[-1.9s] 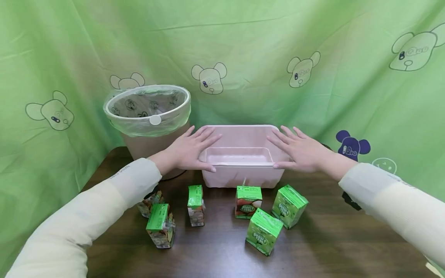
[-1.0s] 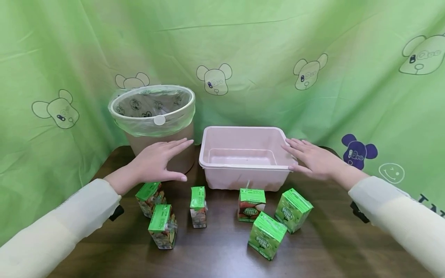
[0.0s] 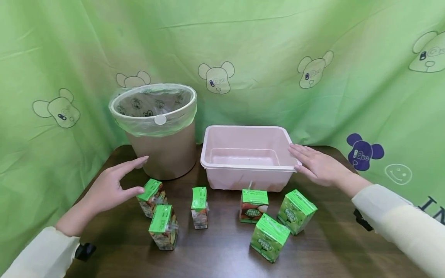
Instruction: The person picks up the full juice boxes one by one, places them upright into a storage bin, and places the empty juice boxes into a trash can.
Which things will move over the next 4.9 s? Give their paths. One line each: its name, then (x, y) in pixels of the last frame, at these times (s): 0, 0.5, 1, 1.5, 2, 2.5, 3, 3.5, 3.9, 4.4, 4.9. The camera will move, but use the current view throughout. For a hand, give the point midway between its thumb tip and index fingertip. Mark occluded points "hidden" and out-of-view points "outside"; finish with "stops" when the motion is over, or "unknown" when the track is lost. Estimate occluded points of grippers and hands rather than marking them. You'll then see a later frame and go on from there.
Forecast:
green-topped mixed fruit juice box: (152, 198) (152, 198) (152, 198) (152, 197) (153, 197) (152, 197) (151, 194) (150, 186) (150, 181) (158, 174) (178, 164)
left hand: (159, 174) (158, 182) (164, 187) (169, 191) (170, 193) (170, 194) (168, 189) (165, 180) (165, 173) (174, 164) (194, 152)

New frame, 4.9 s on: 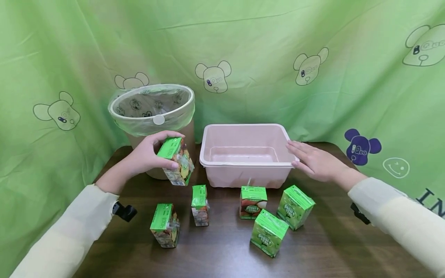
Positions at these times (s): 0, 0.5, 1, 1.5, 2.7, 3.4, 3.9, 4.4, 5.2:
green-topped mixed fruit juice box: (176, 161) (202, 145) (233, 135) (251, 133) (267, 146) (271, 152) stops
left hand: (192, 150) (219, 132) (254, 120) (272, 121) (287, 141) (290, 151) (289, 152) (288, 154) (286, 151)

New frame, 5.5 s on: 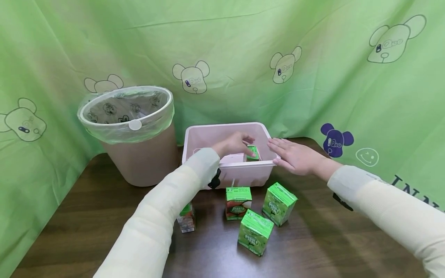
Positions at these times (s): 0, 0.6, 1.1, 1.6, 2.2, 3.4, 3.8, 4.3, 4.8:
left hand: (267, 147) (262, 139) (259, 137) (250, 135) (226, 142) (170, 178) (160, 197) (159, 215) (161, 224)

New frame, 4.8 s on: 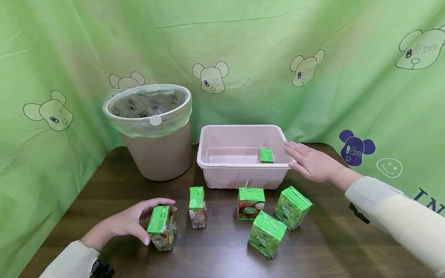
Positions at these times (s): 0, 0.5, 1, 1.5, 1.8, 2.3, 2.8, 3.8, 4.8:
green-topped mixed fruit juice box: (162, 228) (163, 228) (163, 228) (163, 229) (162, 226) (161, 216) (159, 198) (183, 163) (234, 140)
left hand: (175, 219) (177, 223) (179, 223) (179, 222) (178, 218) (176, 207) (175, 188) (199, 150) (253, 128)

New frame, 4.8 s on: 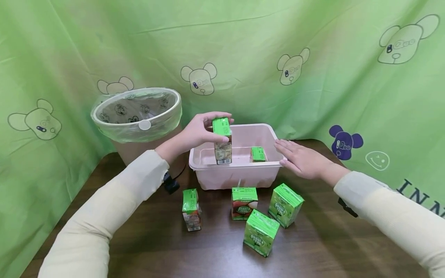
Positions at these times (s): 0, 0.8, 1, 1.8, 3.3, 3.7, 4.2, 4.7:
green-topped mixed fruit juice box: (222, 141) (243, 141) (245, 142) (244, 147) (240, 155) stops
left hand: (242, 128) (262, 128) (264, 130) (261, 141) (257, 153) (255, 155) (256, 154) (255, 150)

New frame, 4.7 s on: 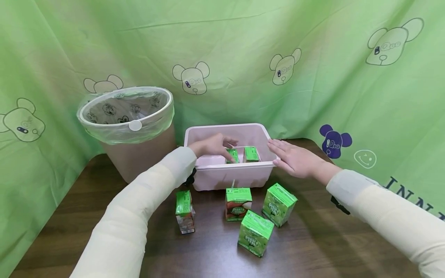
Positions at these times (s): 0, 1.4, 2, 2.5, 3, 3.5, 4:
left hand: (249, 150) (230, 141) (214, 144) (200, 158) (194, 179) (195, 195) (199, 202)

